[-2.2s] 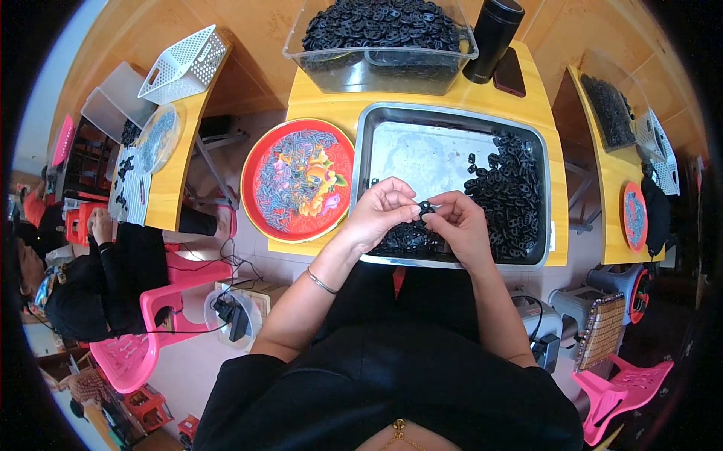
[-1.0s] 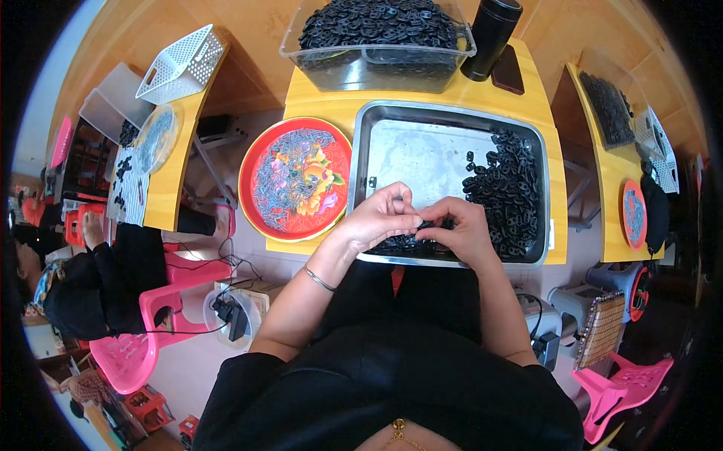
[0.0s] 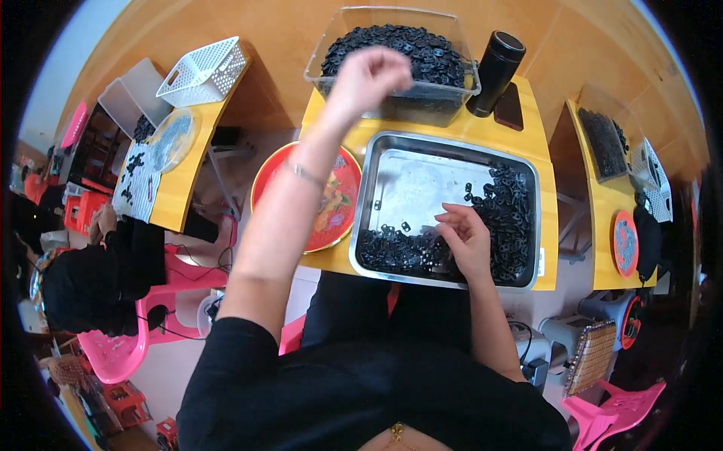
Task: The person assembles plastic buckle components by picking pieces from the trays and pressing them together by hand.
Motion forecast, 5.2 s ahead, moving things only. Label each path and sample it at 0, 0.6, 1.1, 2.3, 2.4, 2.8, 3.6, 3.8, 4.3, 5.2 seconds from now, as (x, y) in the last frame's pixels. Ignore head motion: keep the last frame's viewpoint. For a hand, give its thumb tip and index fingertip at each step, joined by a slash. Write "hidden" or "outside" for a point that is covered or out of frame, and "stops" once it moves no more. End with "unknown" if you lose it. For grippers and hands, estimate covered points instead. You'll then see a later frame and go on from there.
left hand: (410, 78)/(410, 67) (334, 204)/(336, 199) (332, 222)/(338, 213) (416, 215)/(420, 210) (417, 216)/(421, 211) (420, 217)/(428, 212) (415, 220)/(415, 209) (414, 219)/(414, 208) (417, 221)/(415, 206) (418, 216)/(420, 217)
right hand: (444, 226)/(448, 204) (445, 222)/(444, 215) (453, 217)/(451, 211) (443, 244)/(440, 235) (443, 244)/(440, 235) (445, 227)/(444, 223) (434, 216)/(428, 211) (429, 220)/(429, 217) stops

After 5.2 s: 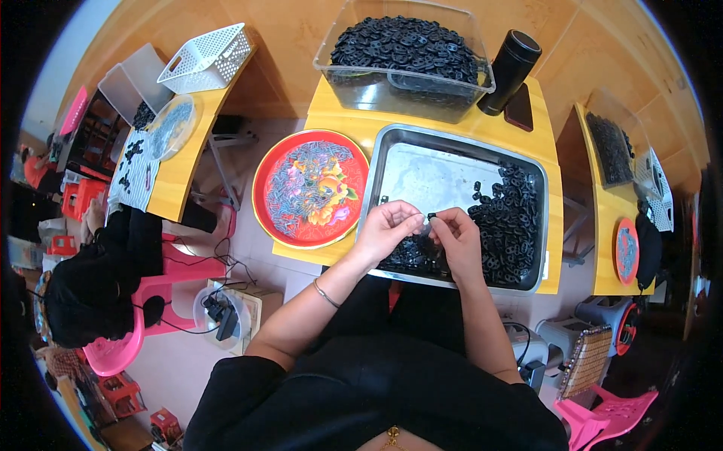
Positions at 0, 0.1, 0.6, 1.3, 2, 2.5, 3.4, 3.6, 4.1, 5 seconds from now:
small black buckle insert: (430, 215) (430, 216) (430, 218) (431, 220) (451, 211) (462, 212) (439, 215) (431, 219) stops
left hand: (423, 215)/(425, 216) (423, 215)/(424, 218) (424, 221)/(424, 219) (424, 222)/(423, 219) (429, 223)/(432, 213) (447, 251)/(457, 237) (419, 211)/(423, 205) (419, 213)/(424, 208) (425, 218)/(428, 208) (420, 212)/(424, 199)
right hand: (435, 218)/(436, 217) (435, 218)/(435, 218) (433, 222)/(434, 222) (439, 217)/(435, 209) (458, 208)/(454, 204) (466, 212)/(469, 205) (441, 220)/(439, 209) (435, 224)/(434, 212) stops

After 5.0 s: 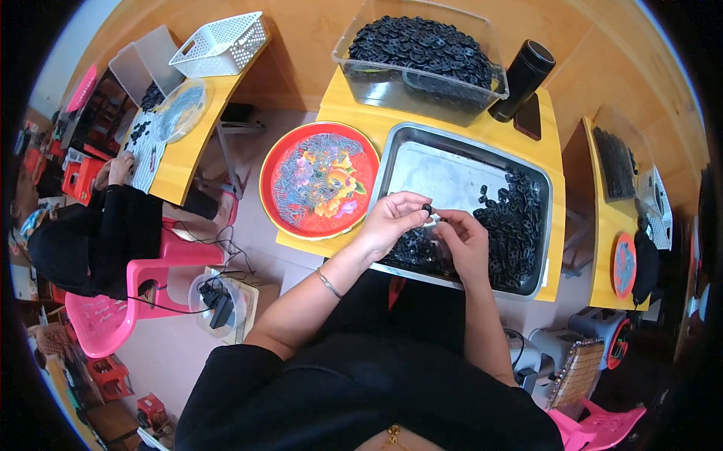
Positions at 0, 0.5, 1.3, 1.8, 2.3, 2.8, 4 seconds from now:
small black buckle insert: (436, 216) (441, 218) (437, 219) (436, 219) (434, 224) stops
black oval buckle frame: (427, 209) (431, 212) (433, 216) (435, 219) (433, 224) stops
left hand: (427, 210)/(432, 198) (426, 211)/(430, 202) (429, 217)/(429, 208) (430, 220)/(431, 212) (430, 217)/(430, 213) (432, 224)/(415, 216) (432, 221)/(418, 215)
right hand: (442, 223)/(440, 211) (443, 221)/(444, 212) (441, 223)/(444, 217) (441, 224)/(445, 220) (433, 233)/(440, 215) stops

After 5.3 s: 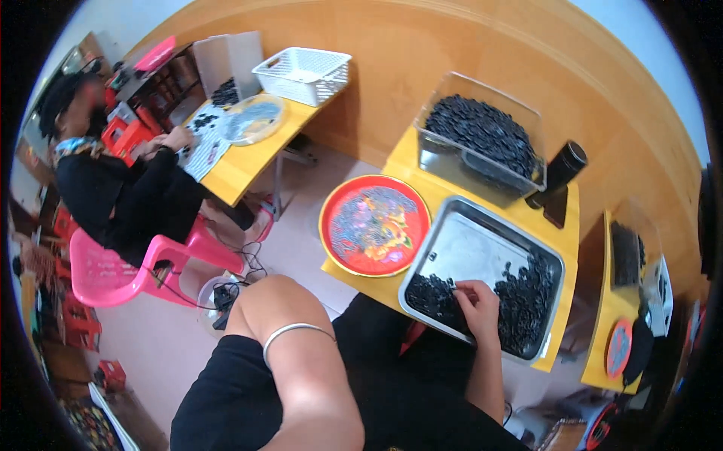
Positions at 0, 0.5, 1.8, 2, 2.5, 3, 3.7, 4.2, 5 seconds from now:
right hand: (462, 289)/(463, 281) (452, 296)/(454, 289) (450, 299)/(453, 294) (454, 291)/(452, 281) (455, 289)/(453, 281) (448, 294)/(450, 282) (417, 250)/(421, 243) (422, 246)/(425, 243) (450, 284)/(454, 278)

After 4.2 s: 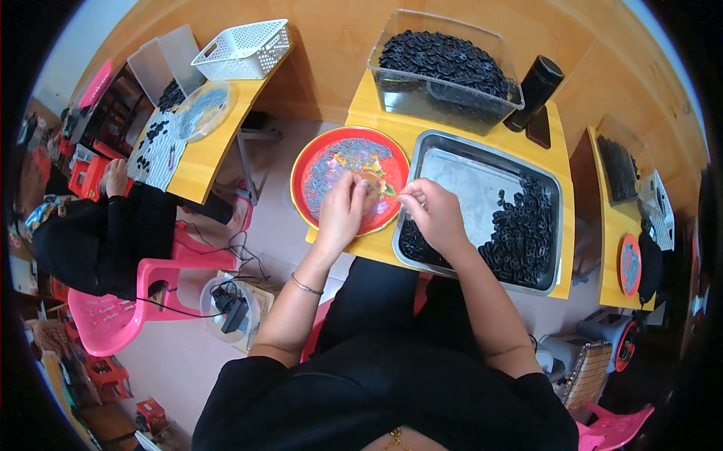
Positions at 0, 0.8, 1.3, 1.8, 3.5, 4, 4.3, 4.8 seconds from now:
small black buckle insert: hidden hidden (458, 221) (458, 218) (456, 220) (460, 218) (493, 210) (502, 200)
left hand: (370, 181)/(371, 186) (444, 200)/(444, 209) (446, 202)/(448, 207) (453, 211)/(453, 216) (453, 214)/(453, 216) (454, 217)/(457, 211) (466, 219)/(477, 191) (481, 250)/(487, 244)
right hand: (408, 194)/(410, 190) (446, 229)/(449, 221) (465, 222)/(465, 217) (463, 221)/(464, 215) (463, 223)/(464, 217) (468, 220)/(467, 213) (497, 211)/(496, 202) (506, 207)/(506, 200)

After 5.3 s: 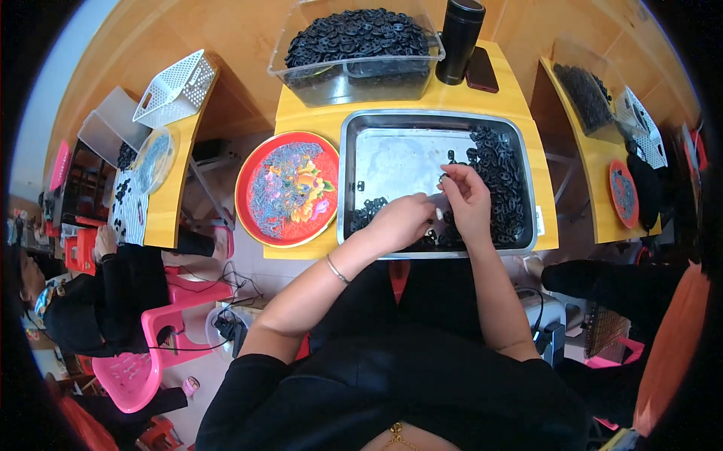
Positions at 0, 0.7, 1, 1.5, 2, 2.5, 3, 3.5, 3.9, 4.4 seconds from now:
small black buckle insert: (443, 177) (407, 196) (407, 199) (406, 198) (404, 196) (406, 197) (407, 210) (409, 209) hidden hidden
black oval buckle frame: hidden (396, 192) (398, 194) (400, 194) (403, 195) (405, 197) (406, 210) (409, 209) hidden hidden
left hand: (428, 221)/(432, 213) (393, 189)/(399, 180) (394, 192)/(400, 180) (398, 194)/(402, 183) (398, 196)/(402, 186) (400, 198)/(405, 189) (401, 200)/(394, 188) (403, 202)/(396, 192) (354, 65)/(353, 56) (325, 174)/(325, 167)
right hand: (448, 178)/(447, 168) (412, 198)/(412, 188) (411, 200)/(411, 192) (410, 201)/(414, 195) (410, 200)/(417, 195) (409, 202)/(417, 197) (407, 215)/(409, 199) (406, 216)/(409, 199) (413, 198)/(413, 180) (415, 199)/(413, 193)

